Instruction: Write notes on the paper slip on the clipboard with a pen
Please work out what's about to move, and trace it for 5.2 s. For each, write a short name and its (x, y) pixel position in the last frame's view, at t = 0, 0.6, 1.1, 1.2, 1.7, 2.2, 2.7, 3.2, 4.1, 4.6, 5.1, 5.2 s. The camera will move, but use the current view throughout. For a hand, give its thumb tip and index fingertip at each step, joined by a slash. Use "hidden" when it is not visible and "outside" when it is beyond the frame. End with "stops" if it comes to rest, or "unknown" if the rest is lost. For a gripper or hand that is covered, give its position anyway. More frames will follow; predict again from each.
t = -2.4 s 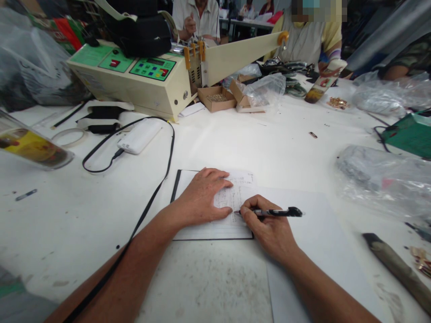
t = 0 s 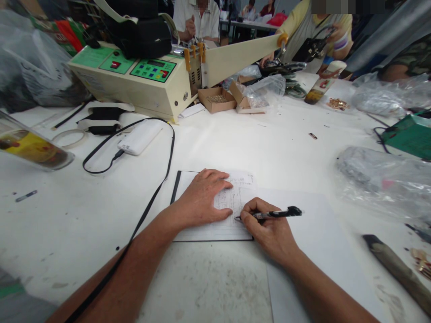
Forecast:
black pen: (271, 214) (271, 214) (274, 213) (275, 214) (275, 214) (273, 214) (273, 213) (273, 213) (273, 213) (275, 213) (293, 206) (292, 205)
right hand: (244, 214)/(245, 222) (243, 213)/(246, 222) (246, 209)/(247, 218) (247, 207)/(248, 216) (247, 206)/(248, 215) (246, 207)/(247, 216) (247, 209)/(248, 217) (247, 209)/(248, 218) (245, 210)/(247, 219) (247, 204)/(247, 213) (266, 191)/(263, 200) (266, 191)/(263, 199)

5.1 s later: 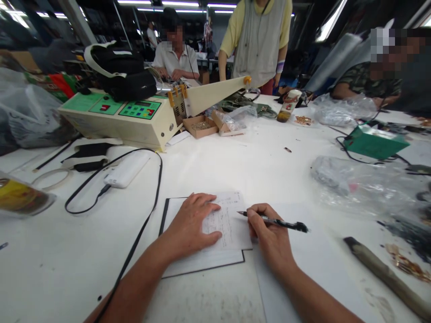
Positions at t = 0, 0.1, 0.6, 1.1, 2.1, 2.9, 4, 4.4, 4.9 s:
black pen: (275, 222) (274, 221) (293, 199) (289, 216) (287, 213) (294, 213) (295, 215) stops
left hand: (217, 234)/(221, 211) (217, 235)/(220, 211) (217, 233)/(219, 211) (215, 233)/(219, 211) (217, 232)/(220, 210) (217, 233)/(220, 210) (220, 204)/(226, 194) (220, 203)/(221, 195) (221, 210)/(221, 199)
right hand: (250, 210)/(249, 219) (250, 210)/(249, 218) (268, 190)/(266, 196) (266, 208)/(268, 216) (266, 207)/(268, 217) (272, 205)/(276, 218) (273, 207)/(273, 216) (272, 208)/(271, 214) (269, 208)/(271, 215)

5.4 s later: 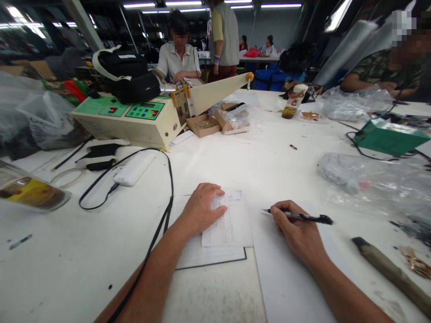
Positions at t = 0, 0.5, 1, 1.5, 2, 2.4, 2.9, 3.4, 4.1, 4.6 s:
black pen: (298, 216) (297, 221) (265, 210) (262, 208) (260, 211) (257, 212) stops
right hand: (273, 206)/(274, 214) (268, 210)/(270, 215) (244, 195)/(245, 204) (241, 202)/(244, 207) (239, 207)/(241, 214) (236, 208)/(239, 215) stops

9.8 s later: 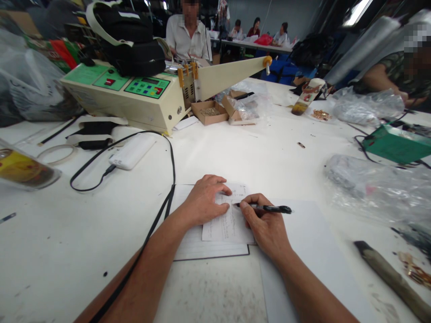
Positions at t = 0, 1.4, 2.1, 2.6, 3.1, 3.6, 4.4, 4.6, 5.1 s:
left hand: (225, 205)/(230, 196) (226, 205)/(231, 196) (225, 205)/(230, 196) (225, 205)/(230, 196) (225, 205)/(231, 197) (226, 205)/(231, 196) (226, 205)/(231, 197) (224, 205)/(230, 196) (226, 217)/(228, 202)

